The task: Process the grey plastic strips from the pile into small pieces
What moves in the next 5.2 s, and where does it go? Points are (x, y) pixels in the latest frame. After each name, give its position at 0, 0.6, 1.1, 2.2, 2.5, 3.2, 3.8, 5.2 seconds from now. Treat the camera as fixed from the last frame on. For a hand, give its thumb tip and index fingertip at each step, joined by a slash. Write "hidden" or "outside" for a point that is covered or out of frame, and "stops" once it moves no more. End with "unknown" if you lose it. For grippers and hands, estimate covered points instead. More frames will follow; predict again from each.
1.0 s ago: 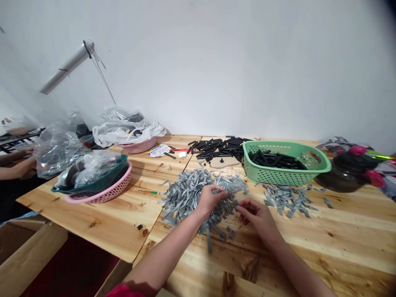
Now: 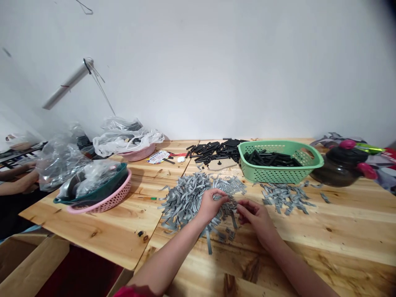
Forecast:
grey plastic strip: (233, 203) (237, 200) (237, 205) (237, 203) (236, 205) (239, 203) (240, 205) (242, 208)
right hand: (236, 206)/(236, 206) (239, 204)/(237, 198) (239, 205)/(239, 213) (242, 203)/(240, 195) (242, 202)/(240, 200) (240, 206)/(239, 201) (243, 205)/(239, 202) (242, 206)/(241, 204)

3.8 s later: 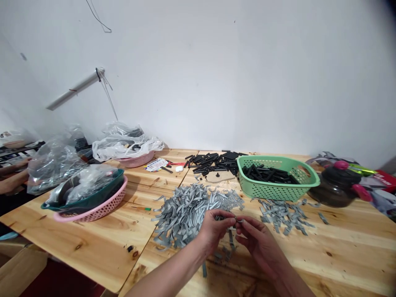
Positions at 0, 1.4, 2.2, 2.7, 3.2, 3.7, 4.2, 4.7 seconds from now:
left hand: (236, 219)/(232, 218) (242, 228)/(237, 227) (237, 223)/(229, 223) (240, 229)/(232, 228) (239, 229)/(231, 227) (239, 229)/(231, 227) (225, 211)/(226, 213) (222, 209)/(224, 206)
right hand: (242, 222)/(238, 218) (241, 223)/(240, 220) (241, 229)/(242, 221) (243, 222)/(247, 213) (244, 223)/(248, 216) (240, 224)/(242, 226) (267, 210)/(266, 205) (241, 242)/(229, 235)

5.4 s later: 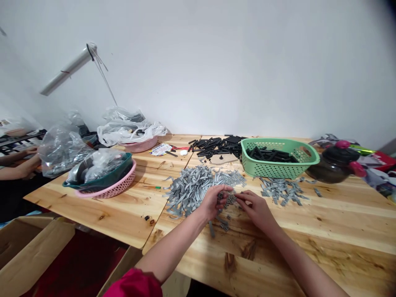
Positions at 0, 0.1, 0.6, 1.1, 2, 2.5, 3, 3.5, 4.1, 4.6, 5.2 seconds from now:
left hand: (227, 186)/(232, 190) (226, 188)/(231, 189) (228, 193)/(230, 189) (232, 190)/(233, 189) (240, 197)/(235, 197) (235, 192)/(232, 193) (236, 195)/(230, 197) (238, 196)/(233, 197) (237, 194)/(234, 192) (236, 196)/(233, 194) (242, 201)/(236, 195)

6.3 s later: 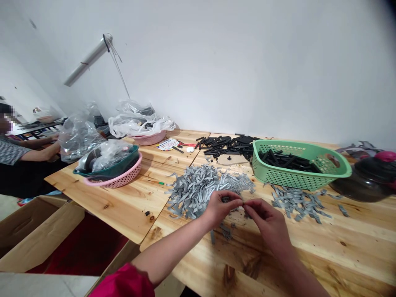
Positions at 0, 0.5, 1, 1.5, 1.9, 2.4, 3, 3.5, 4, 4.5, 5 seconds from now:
left hand: (246, 203)/(242, 201) (246, 209)/(242, 204) (248, 209)/(243, 206) (248, 209)/(246, 208) (247, 209)/(245, 208) (247, 210)/(243, 207) (246, 214)/(239, 211) (242, 210)/(238, 207) (241, 208)/(237, 205) (246, 212)/(240, 210) (232, 196)/(234, 192)
right hand: (245, 207)/(246, 207) (248, 205)/(248, 203) (249, 206)/(248, 209) (247, 207)/(247, 205) (249, 208)/(248, 204) (247, 205)/(245, 200) (247, 205)/(244, 209) (246, 211)/(248, 203) (243, 211)/(243, 212) (249, 204)/(247, 200) (262, 208)/(260, 210)

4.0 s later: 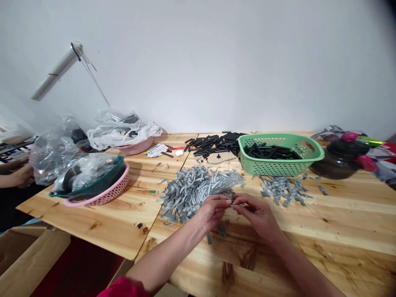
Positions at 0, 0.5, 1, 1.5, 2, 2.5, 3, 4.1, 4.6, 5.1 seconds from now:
grey plastic strip: hidden hidden hidden hidden (221, 186) (237, 194) (234, 198) (236, 203) (236, 206) (236, 208)
handful of small grey clips: hidden hidden (216, 202) (209, 195) (211, 196) (213, 197) (215, 197) (219, 201) stops
left hand: (232, 203)/(228, 201) (236, 207)/(231, 206) (223, 194)/(225, 189) (213, 182)/(218, 184) (220, 186)/(222, 188) (229, 195)/(228, 190) (231, 198)/(227, 199) (239, 209)/(233, 203) (237, 202)/(229, 207) (237, 203)/(234, 201)
right hand: (234, 206)/(234, 207) (238, 199)/(238, 195) (252, 201)/(251, 202) (234, 193)/(232, 194) (223, 184)/(224, 187) (238, 199)/(239, 202) (237, 204)/(238, 205) (236, 204)/(238, 209) (233, 210)/(232, 207) (236, 202)/(236, 201)

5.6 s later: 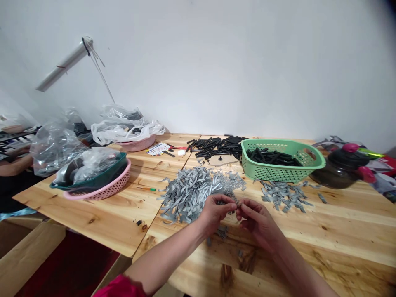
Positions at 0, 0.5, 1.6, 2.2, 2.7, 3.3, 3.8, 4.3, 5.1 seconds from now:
grey plastic strip: (238, 206) (240, 206) (239, 213) (236, 203) (237, 205) (267, 195) hidden hidden hidden
grey plastic strip: hidden hidden hidden hidden hidden hidden hidden (232, 178) (237, 201)
handful of small grey clips: (220, 203) (221, 205) (224, 207) hidden hidden (214, 201) (214, 198) (215, 199) (219, 203)
left hand: (238, 206)/(234, 204) (241, 210)/(239, 209) (241, 214)/(234, 211) (237, 207)/(232, 207) (238, 207)/(233, 209) (220, 194)/(224, 192) (220, 185)/(219, 187) (223, 189)/(223, 187) (230, 197)/(229, 195)
right hand: (241, 206)/(240, 207) (240, 208)/(243, 212) (240, 205)/(239, 206) (238, 206)/(238, 206) (239, 205)/(240, 206) (268, 193)/(269, 187) (235, 206)/(229, 203) (233, 178)/(232, 180) (239, 199)/(238, 199)

